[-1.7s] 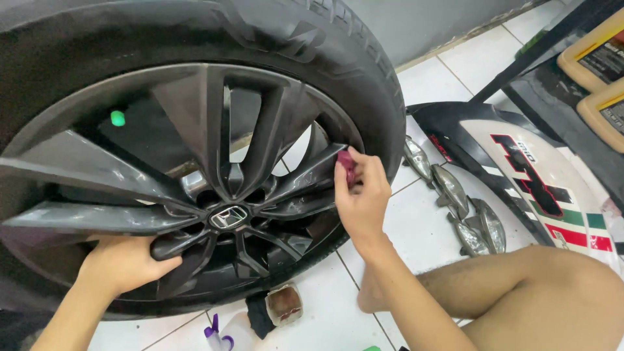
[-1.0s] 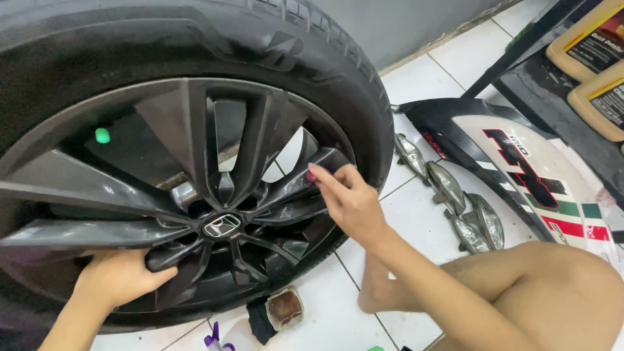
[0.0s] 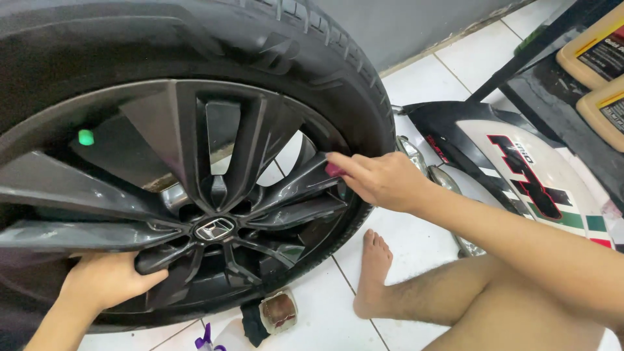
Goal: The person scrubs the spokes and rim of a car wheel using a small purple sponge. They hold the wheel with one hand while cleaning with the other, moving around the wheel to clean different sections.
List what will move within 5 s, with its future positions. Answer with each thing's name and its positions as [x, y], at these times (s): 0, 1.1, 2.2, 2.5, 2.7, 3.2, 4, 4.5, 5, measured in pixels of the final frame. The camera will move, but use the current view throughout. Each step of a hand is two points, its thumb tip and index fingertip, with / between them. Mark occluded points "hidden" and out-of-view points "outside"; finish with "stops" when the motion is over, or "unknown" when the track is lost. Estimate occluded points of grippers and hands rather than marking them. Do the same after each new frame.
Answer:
small purple sponge: [334, 169] [293, 179] [265, 196] [262, 203] [265, 188] [300, 174] [323, 145] [311, 134] [324, 115]
left hand: [167, 269]/[154, 234] [168, 268]/[156, 237] [182, 259]/[160, 238] [183, 256]/[163, 235] [183, 258]/[159, 239] [181, 259]/[158, 240] [170, 268]/[162, 232] stops
right hand: [346, 174]/[333, 167] [304, 182]/[300, 173] [271, 202]/[274, 191] [267, 206]/[271, 193] [267, 200]/[272, 188] [308, 182]/[313, 174] [338, 151]/[336, 149] [326, 143]/[320, 138] [327, 132]/[329, 121]

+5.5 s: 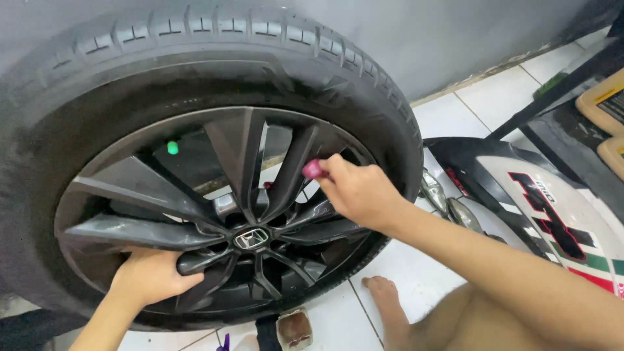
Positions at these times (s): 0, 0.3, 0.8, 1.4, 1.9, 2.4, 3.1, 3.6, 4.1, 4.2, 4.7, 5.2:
small purple sponge: [314, 171] [313, 174] [320, 171] [306, 162] [311, 138] [311, 137] [294, 153] [294, 145] [269, 213] [276, 190] [265, 201] [267, 192]
left hand: [200, 271]/[198, 240] [199, 270]/[197, 242] [199, 270]/[196, 239] [198, 272]/[195, 241] [197, 271]/[195, 241] [197, 270]/[194, 242] [199, 270]/[195, 241] [213, 261]/[190, 250] stops
right hand: [321, 173]/[333, 168] [324, 180]/[328, 170] [332, 173]/[338, 168] [319, 161]/[308, 157] [321, 149]/[311, 138] [330, 142]/[314, 130] [311, 154]/[295, 148] [294, 157]/[292, 148] [279, 216]/[278, 204] [285, 205]/[285, 194] [277, 202]/[274, 193] [274, 200]/[273, 190]

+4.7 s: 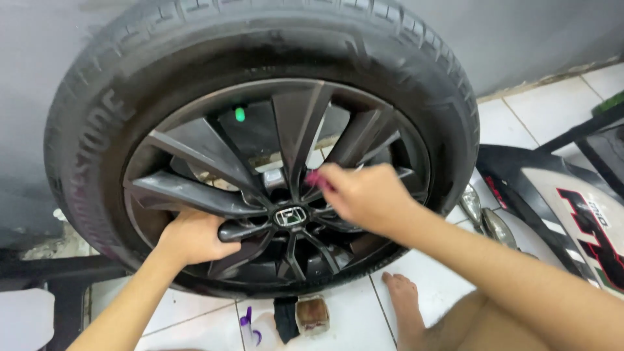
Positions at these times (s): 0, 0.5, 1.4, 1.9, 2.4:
small purple sponge: [315, 178] [316, 171] [305, 195] [304, 180] [308, 160]
left hand: [252, 237]/[229, 222] [252, 234]/[231, 219] [252, 235]/[229, 225] [254, 234]/[229, 230] [242, 246]/[221, 221]
right hand: [326, 181]/[324, 172] [322, 180]/[322, 170] [316, 201]/[312, 191] [310, 191]/[307, 183] [312, 175]/[312, 168]

